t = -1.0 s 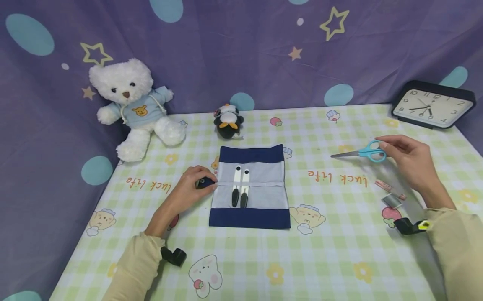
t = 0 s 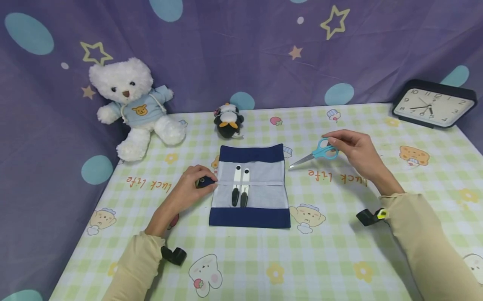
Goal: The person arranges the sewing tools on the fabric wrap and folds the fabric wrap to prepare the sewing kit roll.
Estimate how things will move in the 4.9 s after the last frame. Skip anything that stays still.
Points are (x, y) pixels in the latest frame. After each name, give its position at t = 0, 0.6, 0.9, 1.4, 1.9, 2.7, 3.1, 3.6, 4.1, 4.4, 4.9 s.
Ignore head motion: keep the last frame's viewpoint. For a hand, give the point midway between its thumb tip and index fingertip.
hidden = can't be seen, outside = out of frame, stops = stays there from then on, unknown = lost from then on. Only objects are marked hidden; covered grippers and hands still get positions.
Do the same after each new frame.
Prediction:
blue-handled scissors: (316, 154) (294, 158) (284, 160) (277, 162) (275, 161) (269, 165) (265, 170) (261, 176) (259, 180) stops
right hand: (321, 138) (296, 141) (286, 144) (280, 148) (275, 145) (264, 148) (259, 151) (253, 157) (249, 163) stops

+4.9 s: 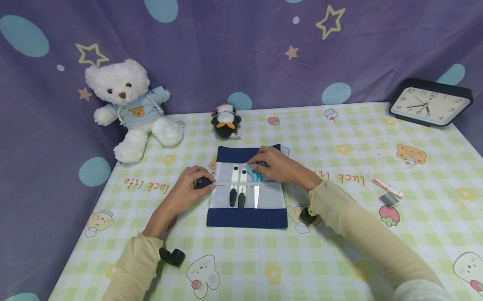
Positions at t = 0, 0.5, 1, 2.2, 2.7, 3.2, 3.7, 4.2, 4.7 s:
pink and white seam ripper: (388, 188) (388, 188) (388, 188) (388, 188) (389, 188) (386, 184) (380, 172) (375, 166) (367, 159)
right hand: (244, 166) (255, 161) (283, 153) (380, 173) (392, 190) (392, 187) (385, 174) (380, 162) (370, 155)

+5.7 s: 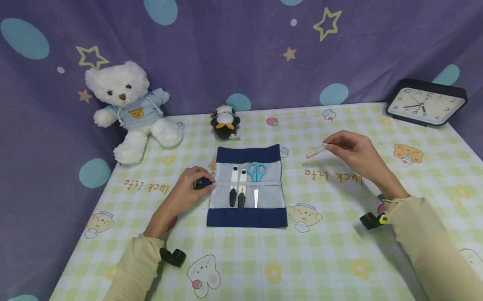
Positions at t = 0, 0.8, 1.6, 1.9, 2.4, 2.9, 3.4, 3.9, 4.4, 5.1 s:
pink and white seam ripper: (318, 150) (272, 152) (235, 169) (231, 171) (226, 172) (224, 172) (223, 172) (222, 172) stops
right hand: (320, 145) (271, 146) (232, 162) (226, 164) (222, 163) (220, 162) (219, 162) (217, 163) (216, 164) (214, 166)

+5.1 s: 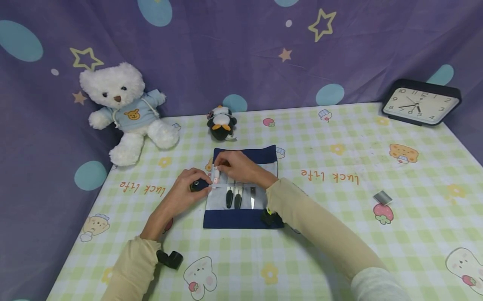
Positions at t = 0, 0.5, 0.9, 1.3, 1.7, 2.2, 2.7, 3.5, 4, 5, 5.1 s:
pink and white seam ripper: (217, 176) (216, 181) (215, 183) (214, 185) (214, 187) (214, 187) (214, 187) (214, 187) hidden hidden hidden
right hand: (210, 167) (210, 170) (210, 173) (210, 175) (209, 177) (209, 177) (219, 168) (296, 160) (359, 168) (381, 199) (380, 197)

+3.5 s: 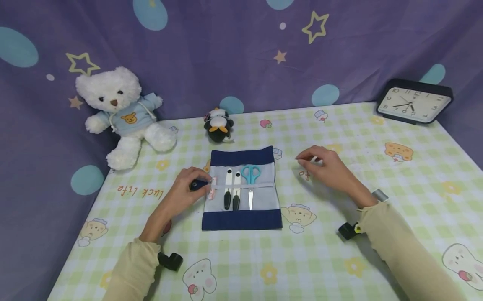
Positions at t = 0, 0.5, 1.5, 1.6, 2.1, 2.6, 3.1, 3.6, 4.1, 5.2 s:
gray thread spool: (380, 195) (380, 195) (380, 196) (379, 195) (362, 187) (343, 180) (320, 175) (293, 172) (274, 173) (266, 176)
left hand: (206, 184) (223, 179) (249, 182) (251, 184) stops
right hand: (293, 160) (355, 167) (377, 197) (376, 196) (362, 188) (341, 179) (318, 172) (289, 169) (272, 168) (261, 175)

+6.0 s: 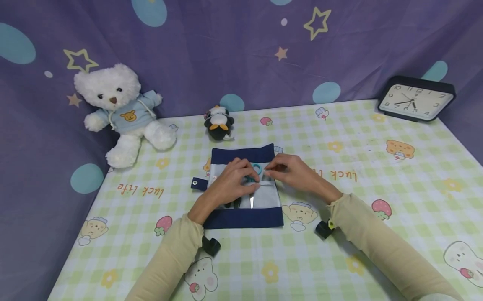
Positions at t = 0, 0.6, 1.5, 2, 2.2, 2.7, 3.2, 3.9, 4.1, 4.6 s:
right hand: (260, 173) (259, 172) (260, 174) (261, 177) (261, 178) (261, 179) (260, 179) (262, 166) (267, 158) (268, 148)

